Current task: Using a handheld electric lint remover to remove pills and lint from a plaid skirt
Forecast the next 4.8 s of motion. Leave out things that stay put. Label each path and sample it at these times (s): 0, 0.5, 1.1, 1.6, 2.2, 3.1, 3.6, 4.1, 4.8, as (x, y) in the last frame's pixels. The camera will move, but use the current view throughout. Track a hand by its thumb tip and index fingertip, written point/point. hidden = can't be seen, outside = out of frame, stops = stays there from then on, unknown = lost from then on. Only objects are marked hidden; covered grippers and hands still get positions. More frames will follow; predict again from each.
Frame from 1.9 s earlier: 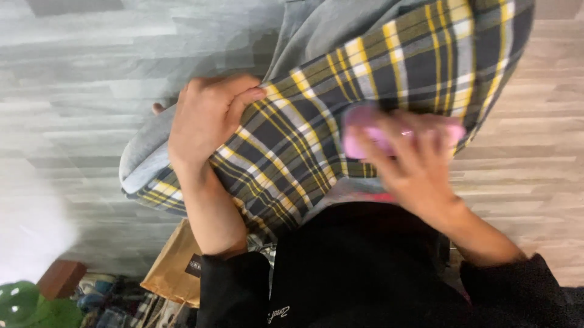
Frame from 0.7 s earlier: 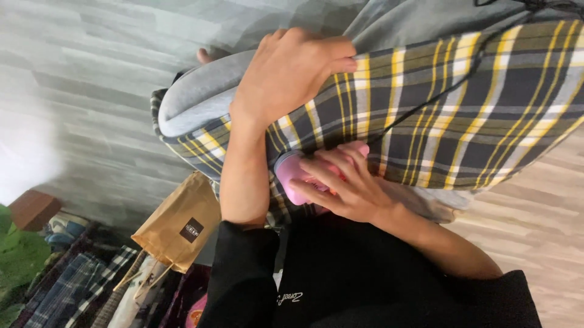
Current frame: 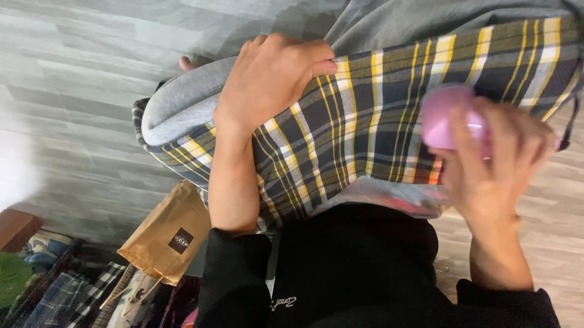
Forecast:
pink electric lint remover: (465, 123) (411, 105) (485, 87) (390, 125) (560, 93) (566, 149) outside (528, 86) (385, 88)
gray and yellow plaid skirt: (351, 123) (346, 123) (353, 124) (337, 131) (351, 123) (374, 119) (367, 121) (348, 121) (335, 132)
left hand: (339, 65)/(297, 74) (339, 65)/(299, 72) (341, 66)/(297, 75) (339, 67)/(301, 74) (337, 68)/(293, 76) (331, 62)/(295, 75) (329, 64)/(292, 79) (336, 65)/(294, 75) (328, 58)/(300, 69)
right hand: (444, 116)/(460, 106) (377, 105)/(410, 90) (450, 106)/(503, 73) (371, 126)/(378, 113) (524, 110)/outside (539, 173)/outside outside unknown

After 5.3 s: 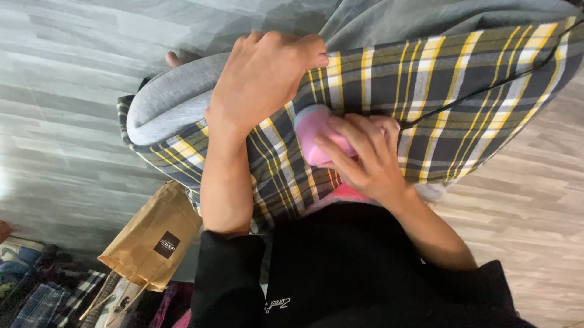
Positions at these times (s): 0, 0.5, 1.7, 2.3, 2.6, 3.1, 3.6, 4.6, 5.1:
pink electric lint remover: (330, 137) (342, 141) (350, 95) (340, 118) (306, 123) (301, 126) (298, 149) (332, 113) (493, 74)
gray and yellow plaid skirt: (351, 102) (343, 102) (323, 145) (305, 151) (293, 166) (292, 167) (307, 108) (296, 149) (326, 128)
left hand: (324, 58)/(296, 65) (326, 59)/(298, 66) (314, 54)/(299, 62) (323, 65)/(288, 69) (318, 64)/(287, 71) (317, 62)/(289, 77) (324, 64)/(296, 74) (320, 60)/(286, 75) (327, 65)/(285, 76)
right hand: (313, 151)/(320, 136) (322, 150)/(329, 139) (332, 109)/(343, 92) (340, 117)/(324, 117) (300, 142)/(300, 122) (298, 148)/(297, 124) (291, 156)/(286, 150) (319, 139)/(334, 109) (473, 84)/(521, 60)

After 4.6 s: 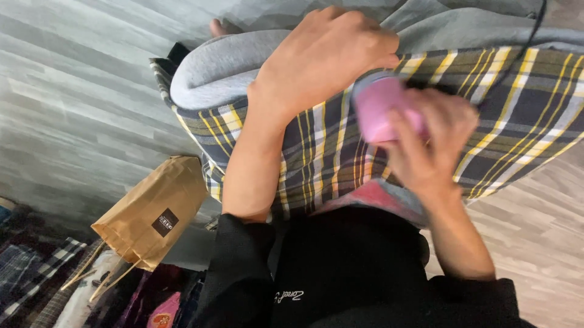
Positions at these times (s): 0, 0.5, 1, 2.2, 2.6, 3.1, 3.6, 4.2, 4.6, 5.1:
pink electric lint remover: (392, 111) (552, 100) (510, 95) (521, 114) (417, 130) (429, 134) (476, 123) (561, 96) (548, 99) (526, 89)
gray and yellow plaid skirt: (345, 141) (380, 125) (379, 142) (389, 133) (366, 141) (373, 139) (392, 133) (386, 131) stops
left hand: (390, 55)/(355, 64) (395, 62)/(354, 65) (415, 40)/(427, 60) (453, 42)/(428, 50) (454, 47)/(429, 52) (450, 49)/(424, 54) (449, 53)/(427, 53) (453, 46)/(425, 53) (455, 46)/(426, 54) (455, 46)/(428, 49)
right hand: (371, 135)/(396, 107) (525, 107)/outside (484, 113)/(538, 82) (484, 123)/(552, 103) (398, 144)/(420, 123) (418, 141)/(421, 133) (451, 130)/(478, 117) (525, 120)/outside (511, 123)/outside (486, 117)/(555, 84)

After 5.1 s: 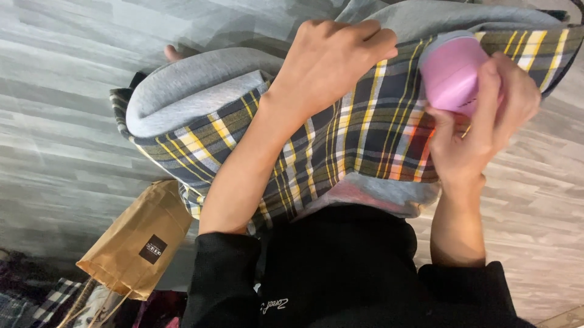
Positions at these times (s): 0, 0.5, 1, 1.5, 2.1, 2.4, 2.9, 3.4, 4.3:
pink electric lint remover: (459, 76) (391, 105) (355, 132) (363, 139) (443, 87) (463, 80) (474, 79) (561, 71) (474, 74)
gray and yellow plaid skirt: (345, 135) (338, 136) (314, 152) (318, 149) (341, 137) (342, 134) (352, 128) stops
right hand: (430, 106)/(483, 67) (379, 120)/(397, 101) (347, 133)/(343, 130) (353, 145)/(345, 137) (430, 106)/(470, 82) (434, 103)/(489, 75) (455, 102)/(510, 72) (532, 85)/outside (445, 97)/(512, 58)

